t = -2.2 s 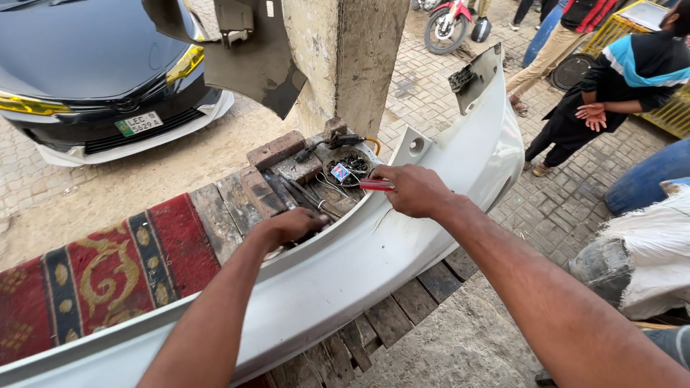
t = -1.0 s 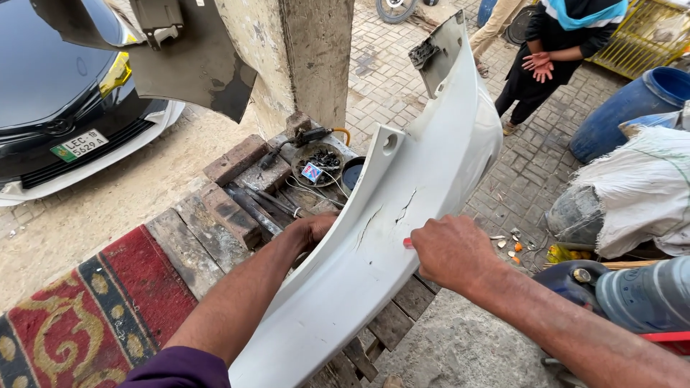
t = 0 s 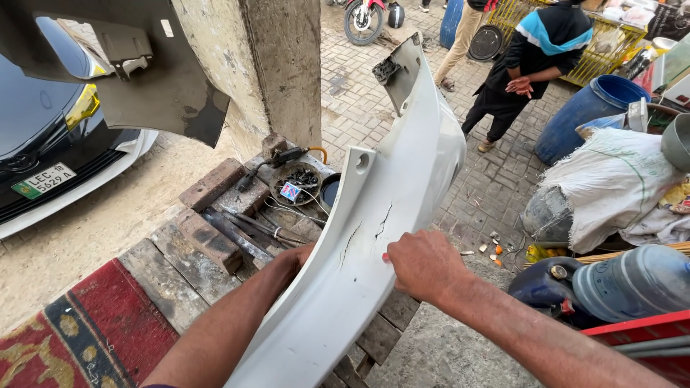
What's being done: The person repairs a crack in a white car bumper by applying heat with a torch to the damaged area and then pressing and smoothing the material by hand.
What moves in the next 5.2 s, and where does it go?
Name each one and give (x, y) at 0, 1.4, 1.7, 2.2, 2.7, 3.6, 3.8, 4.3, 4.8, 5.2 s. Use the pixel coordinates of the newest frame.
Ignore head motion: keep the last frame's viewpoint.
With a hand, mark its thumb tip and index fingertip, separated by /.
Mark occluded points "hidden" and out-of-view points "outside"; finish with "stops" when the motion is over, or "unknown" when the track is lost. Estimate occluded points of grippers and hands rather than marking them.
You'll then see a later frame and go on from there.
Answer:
white car bumper: (334, 296) (326, 299) (323, 302) (322, 299) (322, 301) (332, 288) (335, 286) (333, 286) (332, 288) (330, 281)
red-handled screwdriver: (388, 258) (395, 230) (393, 226) (389, 220) (381, 222) (401, 186) (400, 192) (386, 191) (384, 185) (382, 180)
left hand: (333, 257)/(337, 263) (327, 241)/(332, 240) (330, 241)/(335, 239) (343, 230)/(343, 228) (343, 231)/(345, 226) (347, 215)/(349, 216) (352, 211)/(355, 214) (323, 214)/(332, 221) (351, 203)/(359, 222) (336, 184)/(349, 209)
right hand: (407, 261)/(406, 269) (402, 239)/(413, 237) (392, 240)/(395, 241) (403, 225)/(410, 231) (402, 226)/(403, 231) (412, 192)/(417, 192) (412, 199)/(416, 192) (405, 200)/(403, 200) (402, 194)/(404, 193) (396, 192)/(399, 189)

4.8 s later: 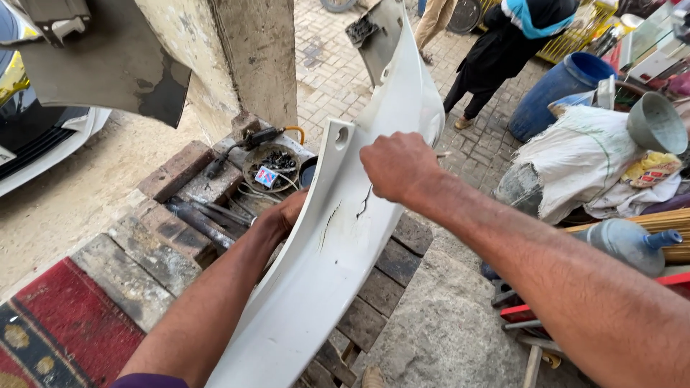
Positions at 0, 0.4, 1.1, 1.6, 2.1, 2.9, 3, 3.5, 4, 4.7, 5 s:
white car bumper: (313, 280) (309, 275) (286, 294) (277, 300) (277, 300) (278, 309) (277, 309) (278, 320) (275, 325) outside (255, 352)
red-handled screwdriver: (365, 171) (363, 165) (377, 202) (354, 225) (355, 235) (372, 194) (371, 187) (281, 181) (235, 147) (160, 328) (162, 331)
blue-handled screwdriver: hidden hidden hidden hidden hidden hidden hidden (253, 185) (236, 161) (200, 306) (173, 311)
left hand: (330, 191)/(339, 209) (314, 170)/(328, 196) (307, 217)/(305, 216) (308, 224)/(313, 215) (297, 222)/(300, 217) (308, 226)/(304, 215) (309, 224)/(304, 208) (298, 224)/(253, 188) (289, 250)/(234, 230) (256, 274)/(254, 266) (281, 264)/(270, 264)
right hand: (385, 181)/(388, 179) (379, 178)/(382, 175) (376, 206)/(378, 197) (368, 231)/(368, 225) (363, 240)/(370, 237) (374, 203)/(376, 199) (364, 195)/(378, 191) (255, 199)/(263, 175) (227, 148)/(226, 132) (170, 287)/(159, 259) (300, 208)/(304, 184)

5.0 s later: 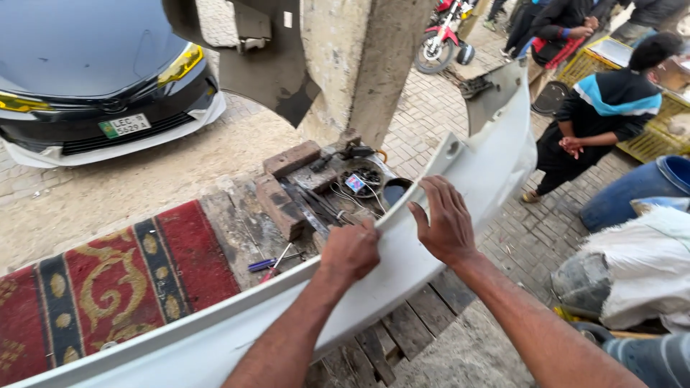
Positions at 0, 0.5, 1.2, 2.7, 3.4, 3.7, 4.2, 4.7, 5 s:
white car bumper: (340, 307) (344, 303) (350, 309) (288, 343) (299, 347) (311, 340) (305, 340) (312, 351) (302, 351)
left hand: (379, 243)/(366, 243) (364, 231)/(346, 237) (370, 245)/(357, 242) (332, 280)/(289, 291) (339, 288)/(296, 296) (364, 277)/(319, 287) (362, 281)/(319, 288) (348, 279)/(313, 285) (350, 303)/(302, 283)
right hand: (409, 201)/(418, 183) (416, 237)/(420, 200) (386, 252)/(389, 215) (383, 241)/(393, 218) (395, 241)/(402, 218) (417, 229)/(427, 210) (415, 243)/(422, 221) (373, 279)/(369, 246) (378, 300)/(374, 251)

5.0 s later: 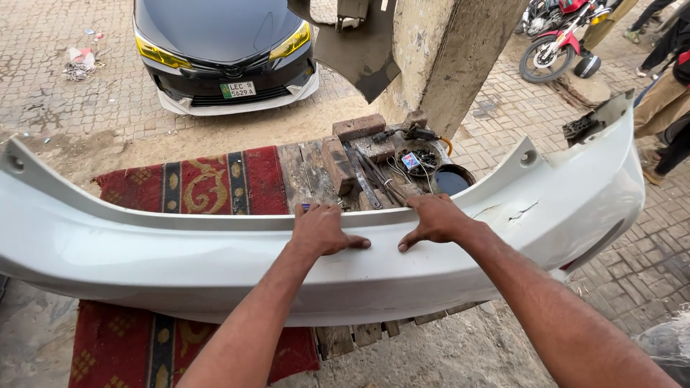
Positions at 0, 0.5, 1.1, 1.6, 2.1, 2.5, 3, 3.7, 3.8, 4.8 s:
white car bumper: (323, 272) (317, 278) (312, 274) (313, 270) (298, 270) (309, 271) (322, 255) (342, 221) (341, 221) (332, 228)
black gas torch with orange hose: (406, 134) (406, 134) (406, 134) (406, 134) (406, 134) (406, 134) (406, 134) (406, 132) (404, 135) (429, 98)
left hand: (371, 241)/(338, 220) (366, 263)/(340, 231) (346, 254)/(336, 221) (344, 248)/(335, 230) (324, 251)/(308, 223) (347, 229)/(324, 223) (350, 207)/(325, 206) (354, 191)/(325, 194) (356, 193)/(327, 196) (358, 198)/(330, 200)
right hand: (398, 252)/(407, 214) (401, 257)/(421, 224) (388, 254)/(395, 212) (391, 252)/(404, 215) (375, 249)/(388, 214) (377, 255)/(392, 218) (375, 203)/(396, 202) (420, 152)/(422, 138) (420, 143)/(411, 129) (436, 105)/(433, 104)

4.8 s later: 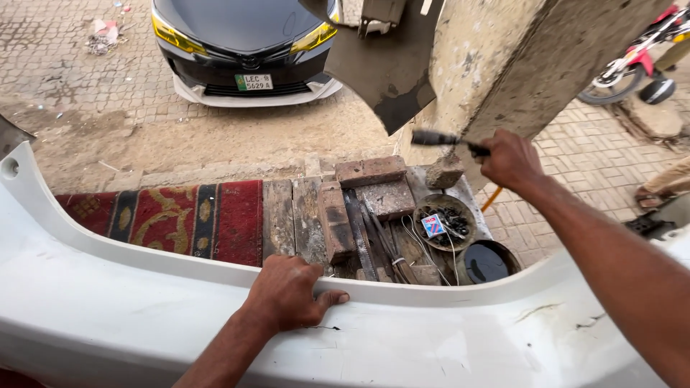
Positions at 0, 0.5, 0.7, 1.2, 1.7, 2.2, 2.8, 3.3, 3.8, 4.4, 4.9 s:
white car bumper: (302, 339) (239, 383) outside outside outside outside outside outside outside outside outside
black gas torch with orange hose: (469, 145) (569, 8) (613, 12) (470, 248) outside outside outside outside outside outside outside
left hand: (347, 296)/(308, 289) (303, 354)/(301, 293) (253, 375)/(255, 309) (115, 313)/(151, 300) (74, 290)/(155, 320) (64, 314)/(156, 328) (49, 325)/(146, 331) (84, 321)/(155, 327) (51, 337)/(141, 340) (9, 348)/(128, 347) outside/(131, 347)
right hand: (477, 155)/(474, 152) (520, 47)/(555, 29) (568, 28)/(611, 7) (494, 353)/(514, 325) outside outside outside outside outside outside outside

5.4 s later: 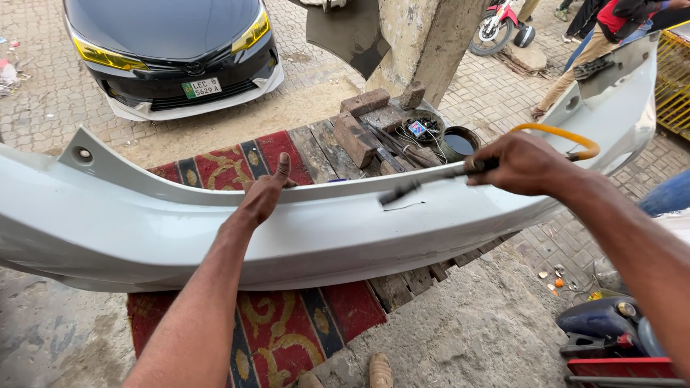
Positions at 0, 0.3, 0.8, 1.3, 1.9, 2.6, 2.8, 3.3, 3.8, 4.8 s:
white car bumper: (345, 232) (345, 232) (346, 230) (349, 231) (348, 232) (350, 232) (351, 235) (351, 233) (363, 238) (365, 269)
black gas torch with orange hose: (444, 177) (396, 177) (406, 189) (460, 185) (427, 156) (451, 162) (453, 166) (455, 160) (450, 126) (450, 123)
left hand: (280, 157)/(299, 188) (280, 147)/(300, 186) (280, 147)/(300, 188) (279, 155)/(300, 187) (288, 153)/(299, 187) (282, 157)/(301, 188) (282, 160)/(301, 189) (281, 159)/(297, 190) (374, 232)/(358, 210) (344, 270)/(348, 261)
right hand: (470, 183)/(466, 172) (415, 189)/(412, 180) (426, 197)/(420, 184) (482, 193)/(477, 188) (448, 170)/(446, 156) (472, 170)/(467, 158) (476, 175)/(470, 166) (477, 170)/(470, 159) (480, 135)/(478, 123) (465, 139)/(484, 142)

